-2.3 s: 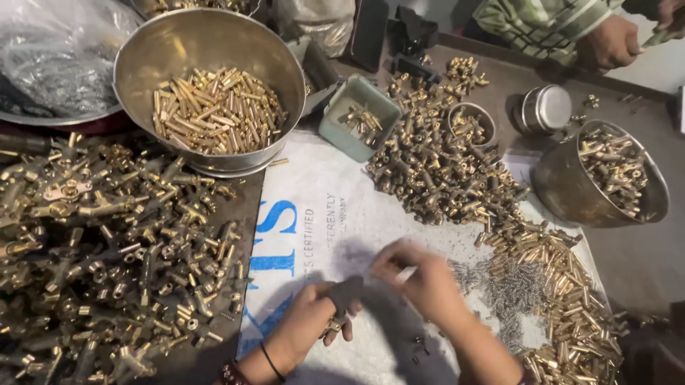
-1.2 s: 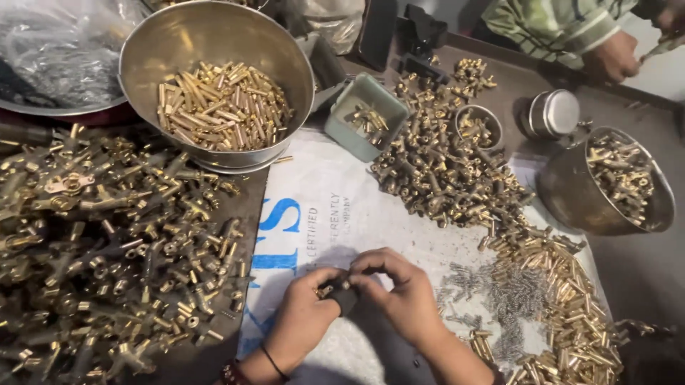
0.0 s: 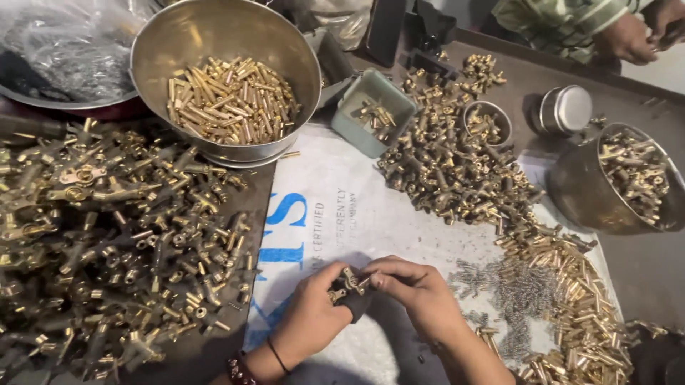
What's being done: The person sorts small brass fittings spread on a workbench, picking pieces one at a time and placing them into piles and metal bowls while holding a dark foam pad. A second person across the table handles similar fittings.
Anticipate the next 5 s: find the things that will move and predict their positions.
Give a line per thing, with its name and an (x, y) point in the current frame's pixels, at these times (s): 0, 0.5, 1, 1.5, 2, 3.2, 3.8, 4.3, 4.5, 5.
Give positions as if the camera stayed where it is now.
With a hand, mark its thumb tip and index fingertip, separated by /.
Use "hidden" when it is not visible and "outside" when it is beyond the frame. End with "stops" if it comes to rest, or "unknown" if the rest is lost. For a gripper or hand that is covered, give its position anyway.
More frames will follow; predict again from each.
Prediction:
first bunch of brass valve fittings: (347, 286) (346, 297) (340, 315) (335, 304) (335, 307) (345, 321) (339, 311) (327, 292) (335, 284) (351, 291)
left hand: (352, 301)/(353, 280) (359, 308)/(365, 289) (356, 289)/(365, 311) (342, 273)/(354, 292) (342, 270)/(355, 294) (349, 284)/(365, 297) (356, 298)/(362, 304) (337, 280)/(352, 263) (347, 293)/(356, 270) (358, 306)/(368, 286)
right hand: (373, 282)/(365, 275) (367, 285)/(360, 284) (450, 270)/(447, 259) (444, 346)/(428, 331) (446, 323)/(440, 305) (402, 263)/(402, 256) (437, 196)/(456, 183) (401, 282)/(399, 266) (394, 284)/(397, 270) (403, 288)/(399, 279)

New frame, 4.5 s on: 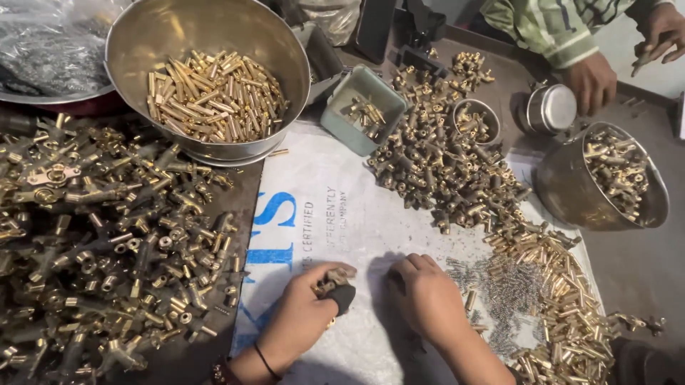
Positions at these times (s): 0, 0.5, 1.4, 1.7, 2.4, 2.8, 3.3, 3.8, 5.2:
first bunch of brass valve fittings: (331, 287) (347, 294) (354, 319) (355, 320) (332, 310) (337, 315) (333, 317) (339, 326) (346, 293)
left hand: (343, 296)/(353, 272) (355, 310)/(365, 289) (365, 336)/(367, 319) (366, 336)/(370, 324) (334, 268)/(354, 299) (334, 266)/(356, 302) (337, 273)/(352, 289) (351, 297)/(366, 308) (363, 309)/(363, 291)
right hand: (391, 286)/(394, 272) (400, 292)/(397, 282) (381, 305)/(375, 293) (379, 315)/(372, 303) (479, 310)/(479, 292) (439, 288)/(436, 278) (356, 310)/(358, 297) (423, 242)/(424, 231) (405, 268)/(403, 252)

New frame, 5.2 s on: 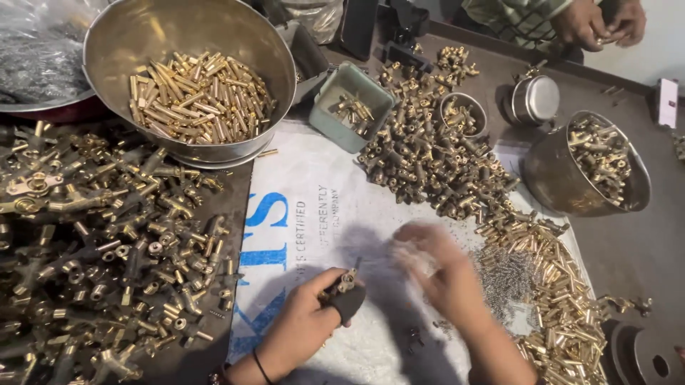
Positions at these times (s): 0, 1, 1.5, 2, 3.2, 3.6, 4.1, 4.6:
first bunch of brass valve fittings: (341, 287) (351, 298) (353, 309) (345, 338) (324, 318) (327, 320) (302, 310) hidden
left hand: (358, 302)/(358, 285) (363, 311)/(371, 301) (360, 327)/(372, 316) (362, 314)/(372, 317) (324, 265)/(342, 299) (322, 271)/(342, 274) (313, 271)/(326, 291) outside
right hand: (399, 260)/(396, 243) (377, 278)/(372, 271) (368, 295)/(362, 258) (372, 319)/(367, 270) (417, 325)/(421, 312) (348, 305)/(349, 289) (356, 308)/(362, 297) (360, 302)/(361, 301)

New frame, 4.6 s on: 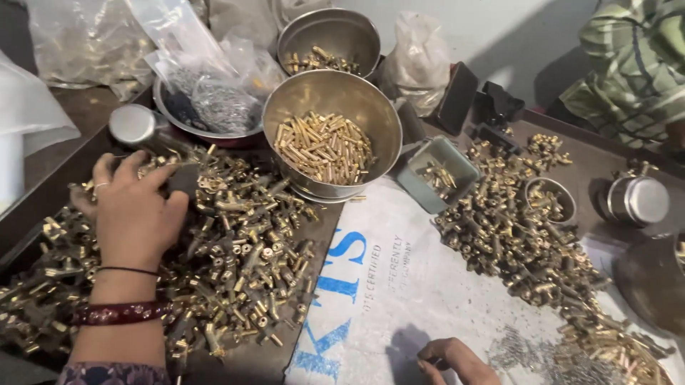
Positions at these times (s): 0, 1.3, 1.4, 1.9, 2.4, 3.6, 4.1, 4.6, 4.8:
left hand: (178, 197)/(173, 171) (402, 358)/(419, 346) (406, 356)/(421, 347) (404, 339)/(414, 341) (405, 344)/(418, 346) (402, 365)/(435, 356) (405, 369)/(425, 361) stops
right hand: (424, 361)/(426, 360) (447, 289)/(453, 273) (466, 304)/(462, 285) (489, 328)/(506, 311) (486, 312)/(495, 302) (562, 316)/(565, 304) (438, 353)/(434, 340) outside outside

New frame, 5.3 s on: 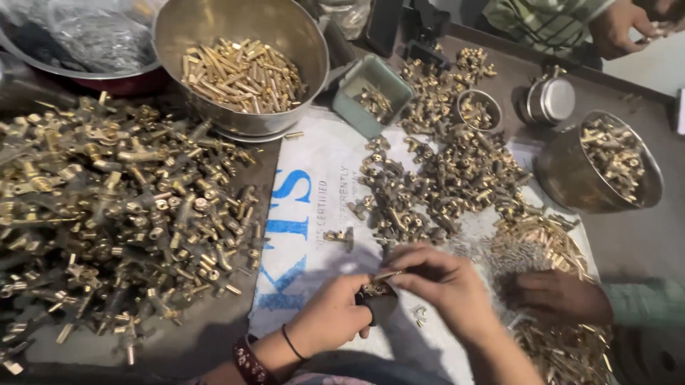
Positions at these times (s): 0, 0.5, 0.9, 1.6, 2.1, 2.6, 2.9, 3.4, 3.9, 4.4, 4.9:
second bunch of brass valve fittings: (374, 289) (375, 289) (365, 291) (359, 301) (349, 295) (350, 293) (353, 299) (354, 318) (394, 338) (377, 306) (361, 276)
left hand: (375, 311)/(391, 299) (374, 311)/(377, 303) (375, 306)/(378, 298) (367, 268)/(374, 300) (356, 252)/(362, 296) (353, 257)/(361, 282) (355, 268)/(364, 290) (369, 300)/(366, 318) (390, 355)/(410, 343) (392, 348)/(393, 357) (365, 291)/(372, 275)
right hand: (403, 281)/(401, 270) (400, 273)/(397, 262) (386, 286)/(389, 275) (447, 353)/(434, 327) (423, 319)/(417, 305) (367, 285)/(371, 273) (366, 294)/(371, 285) (351, 262)/(338, 239) (305, 251)/(302, 239) (249, 282)/(237, 269) (386, 271)/(382, 262)

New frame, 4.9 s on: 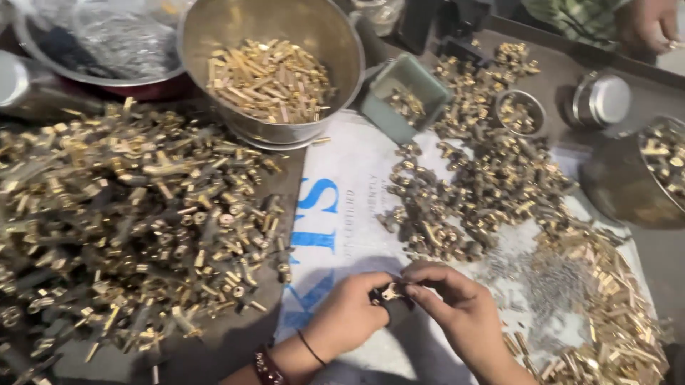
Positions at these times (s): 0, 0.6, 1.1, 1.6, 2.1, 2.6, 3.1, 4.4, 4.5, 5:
second bunch of brass valve fittings: (391, 292) (387, 292) (409, 310) (408, 313) (393, 320) (393, 314) (381, 305) (394, 296) (393, 296) (389, 290)
left hand: (395, 309)/(403, 292) (394, 308)/(410, 300) (406, 330)/(427, 320) (415, 334)/(423, 322) (407, 303)/(410, 322) (402, 272)/(408, 318) (383, 277)/(398, 292) (403, 316)/(423, 301) (413, 309)/(412, 314) (408, 300)/(417, 292)
right hand: (418, 289)/(414, 279) (544, 324)/(541, 315) (498, 315)/(493, 299) (432, 308)/(433, 302) (511, 328)/(506, 311) (491, 318)/(494, 308) (407, 305)/(413, 295) (462, 287)/(462, 275) (472, 306)/(469, 291) (447, 326)/(456, 312)

